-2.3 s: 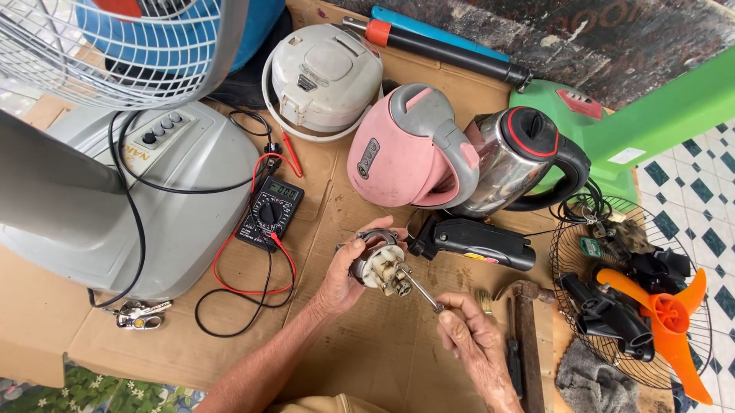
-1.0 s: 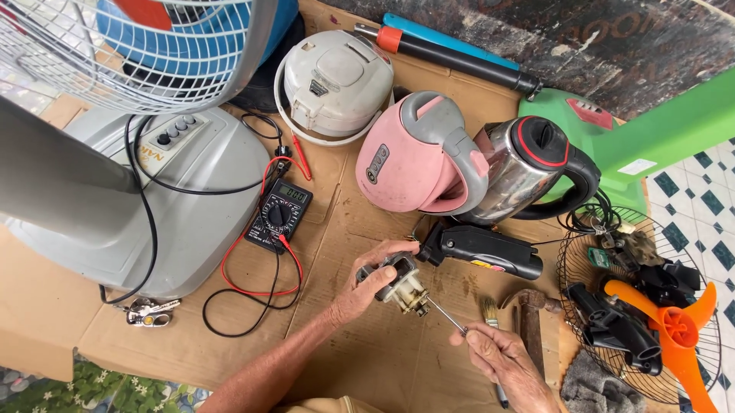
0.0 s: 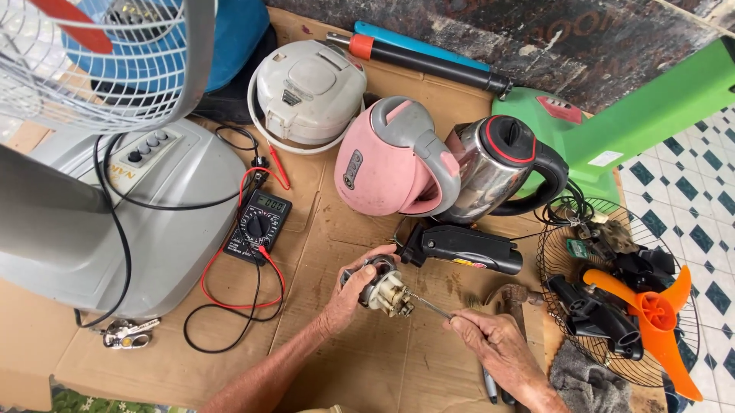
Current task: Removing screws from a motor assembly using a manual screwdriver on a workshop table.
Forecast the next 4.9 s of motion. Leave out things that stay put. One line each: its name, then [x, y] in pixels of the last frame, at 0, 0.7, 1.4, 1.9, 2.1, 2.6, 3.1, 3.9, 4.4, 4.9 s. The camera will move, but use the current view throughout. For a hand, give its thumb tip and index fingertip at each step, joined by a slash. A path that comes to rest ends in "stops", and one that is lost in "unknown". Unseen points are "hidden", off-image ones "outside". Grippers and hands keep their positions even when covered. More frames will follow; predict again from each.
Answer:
small metal motor assembly with white plastic gearbox: [381, 285] [377, 284] [378, 278] [378, 278] [377, 278] [377, 280] [368, 273] [349, 259] [371, 239] [374, 243]
clear-handled tester screwdriver: [446, 314] [440, 309] [439, 310] [444, 311] [441, 307] [440, 308] [427, 294] [419, 255] [475, 272] [475, 287]
left hand: [373, 265]/[396, 249] [368, 262]/[391, 248] [366, 260]/[384, 238] [367, 261]/[383, 237] [366, 259]/[386, 239] [366, 260]/[387, 241] [355, 252]/[376, 236] [324, 239]/[357, 225] [349, 225]/[374, 194] [353, 231]/[376, 194]
right hand: [455, 322]/[441, 332] [446, 319]/[450, 297] [444, 317]/[435, 335] [442, 319]/[437, 329] [445, 318]/[443, 305] [447, 321]/[448, 304] [434, 306]/[433, 290] [432, 274]/[428, 249] [474, 286]/[489, 266] [482, 299]/[489, 281]

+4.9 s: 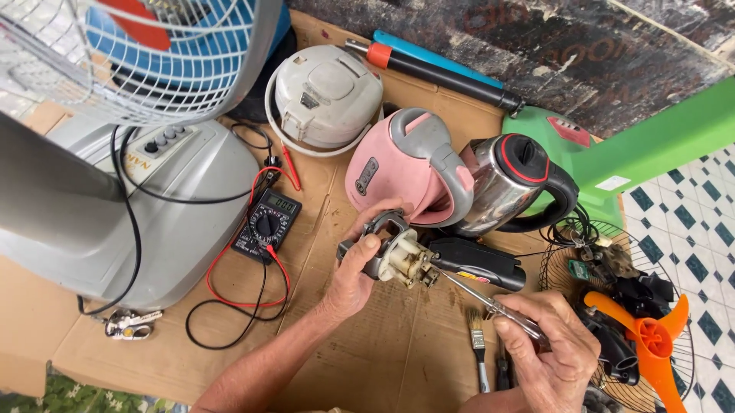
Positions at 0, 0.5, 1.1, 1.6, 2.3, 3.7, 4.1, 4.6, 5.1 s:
small metal motor assembly with white plastic gearbox: [394, 251] [369, 273] [372, 271] [365, 268] [363, 271] [366, 267] [364, 263] [371, 272] [373, 273]
clear-handled tester screwdriver: [490, 303] [460, 298] [451, 298] [453, 299] [449, 303] [458, 288] [591, 325] [444, 382] [465, 386]
left hand: [376, 238]/[398, 203] [345, 248]/[382, 235] [348, 246]/[385, 231] [339, 248]/[376, 227] [338, 252]/[374, 229] [342, 246]/[377, 233] [339, 244]/[377, 228] [347, 250]/[383, 237] [350, 252]/[385, 239]
right hand: [497, 316]/[505, 299] [471, 311]/[472, 294] [461, 310]/[462, 296] [461, 309]/[463, 297] [458, 312]/[461, 298] [470, 310]/[481, 291] [590, 342]/[610, 333] [466, 398]/[496, 405] [498, 401]/[491, 411]

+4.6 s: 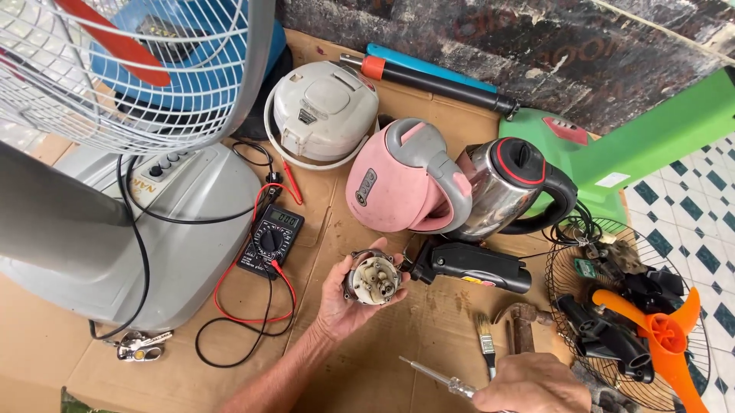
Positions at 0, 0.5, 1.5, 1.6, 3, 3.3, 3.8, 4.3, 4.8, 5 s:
clear-handled tester screwdriver: [452, 384] [470, 386] [516, 350] [516, 349] [577, 293] [581, 285] [576, 281] [561, 286] [559, 293] [542, 315]
right hand: [475, 400]/[506, 405] [503, 400]/[497, 410] [529, 376]/[542, 360] [528, 375]/[541, 360] [561, 327]/[585, 321] [567, 337]/[588, 310] [561, 333]/[580, 305] [557, 336]/[567, 307] [555, 331]/[571, 320] [552, 354]/[559, 332]

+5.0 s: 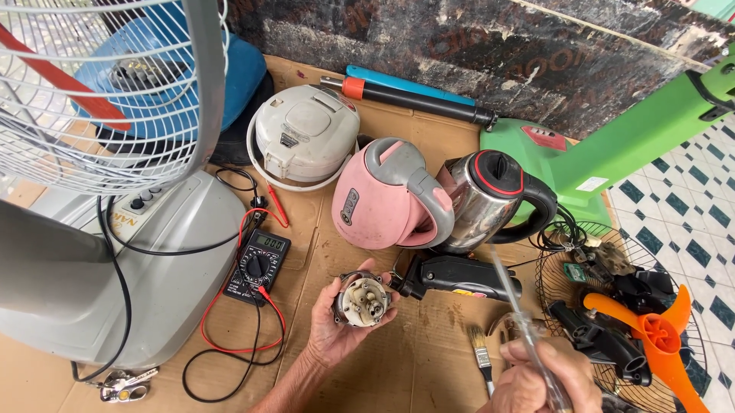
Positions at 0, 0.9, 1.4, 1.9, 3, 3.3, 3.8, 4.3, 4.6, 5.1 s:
clear-handled tester screwdriver: [525, 328] [495, 328] [483, 329] [488, 326] [485, 322] [479, 321] [477, 322] [490, 322] [485, 321] [493, 322]
right hand: [536, 368]/[544, 344] [512, 368]/[512, 341] [504, 368]/[502, 342] [501, 366]/[503, 341] [503, 362]/[501, 339] [496, 363]/[495, 338] [494, 358]/[492, 336] [506, 376]/[505, 338] [504, 380]/[501, 338] [513, 386]/[510, 344]

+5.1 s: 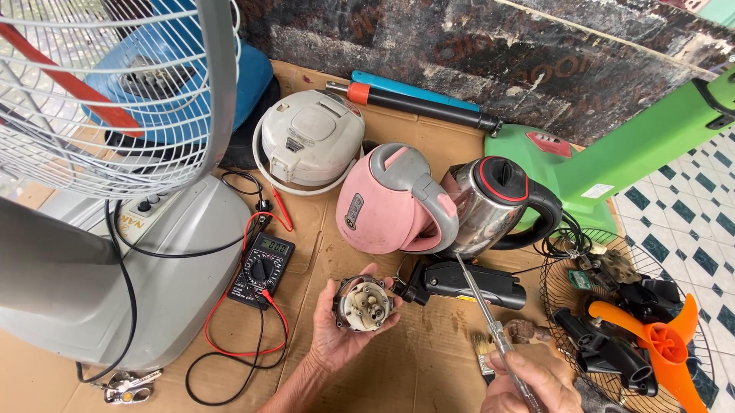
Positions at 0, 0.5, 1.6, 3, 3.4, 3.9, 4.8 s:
clear-handled tester screwdriver: [496, 328] [492, 329] [486, 329] [467, 316] [477, 300] [456, 263] [509, 303]
left hand: [331, 280]/[373, 269] [324, 276]/[372, 268] [316, 276]/[370, 266] [320, 277]/[371, 267] stops
right hand: [516, 394]/[513, 350] [509, 368]/[509, 346] [498, 366]/[501, 344] [504, 384]/[483, 330] [483, 339]/[485, 313] [457, 288]/[459, 270] [526, 336]/[526, 315]

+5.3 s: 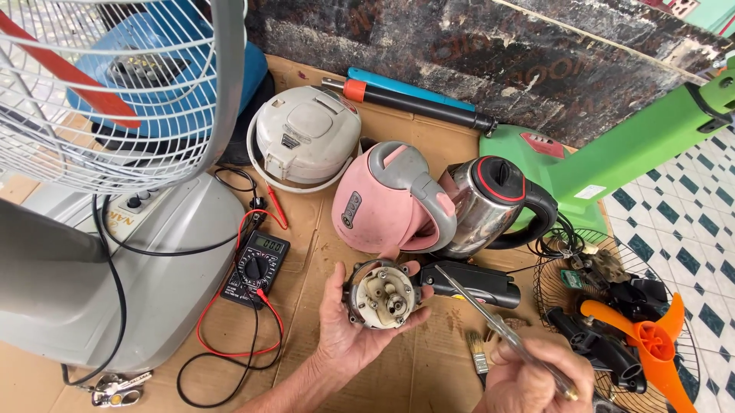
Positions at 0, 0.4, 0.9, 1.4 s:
small metal motor assembly with white plastic gearbox: [381, 295] [372, 265] [357, 254] [362, 256]
clear-handled tester screwdriver: [503, 329] [505, 346] [497, 353] [467, 341]
left hand: [340, 264]/[395, 256] [326, 238]/[382, 222] [310, 229]/[368, 212] [320, 230]/[363, 224]
right hand: [537, 362]/[531, 345] [551, 389]/[540, 364] [535, 399]/[529, 374] [492, 374]/[490, 357]

